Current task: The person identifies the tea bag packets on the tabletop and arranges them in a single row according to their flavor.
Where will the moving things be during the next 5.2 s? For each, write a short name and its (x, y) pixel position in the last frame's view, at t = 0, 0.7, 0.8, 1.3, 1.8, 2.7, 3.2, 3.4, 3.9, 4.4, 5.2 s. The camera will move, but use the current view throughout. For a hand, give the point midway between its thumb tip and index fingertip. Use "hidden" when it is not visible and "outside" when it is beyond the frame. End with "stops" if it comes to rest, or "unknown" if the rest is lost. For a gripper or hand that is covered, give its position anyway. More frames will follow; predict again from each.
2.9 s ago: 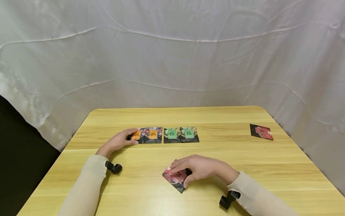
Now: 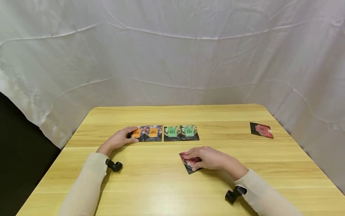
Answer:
red tea bag packet: (192, 161) (201, 157) (203, 156) (210, 152) (213, 150) (215, 146) (214, 142) (213, 140) (212, 137) (210, 134) (210, 132)
right hand: (188, 163) (196, 159) (198, 158) (205, 153) (209, 151) (210, 146) (209, 142) (208, 141) (207, 138) (205, 135) (204, 132)

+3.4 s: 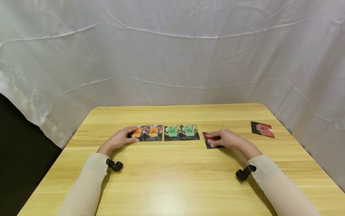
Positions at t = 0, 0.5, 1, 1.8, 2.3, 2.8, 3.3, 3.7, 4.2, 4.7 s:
red tea bag packet: (214, 140) (213, 136) (211, 134) stops
right hand: (208, 141) (207, 137) (206, 134) (205, 132) (204, 132) (207, 130) (219, 128) (233, 126) (248, 125) (257, 127)

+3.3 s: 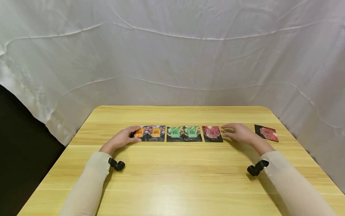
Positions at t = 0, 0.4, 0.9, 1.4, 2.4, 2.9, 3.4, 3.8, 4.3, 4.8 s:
red tea bag packet: (266, 133) (266, 133) (266, 133) (266, 133) (265, 134) (263, 135) (262, 135) (257, 134) (252, 134) (247, 134)
right hand: (223, 130) (236, 129) (251, 128) (261, 130) (264, 130) (259, 131) (258, 129) (252, 130) (244, 130) (238, 132)

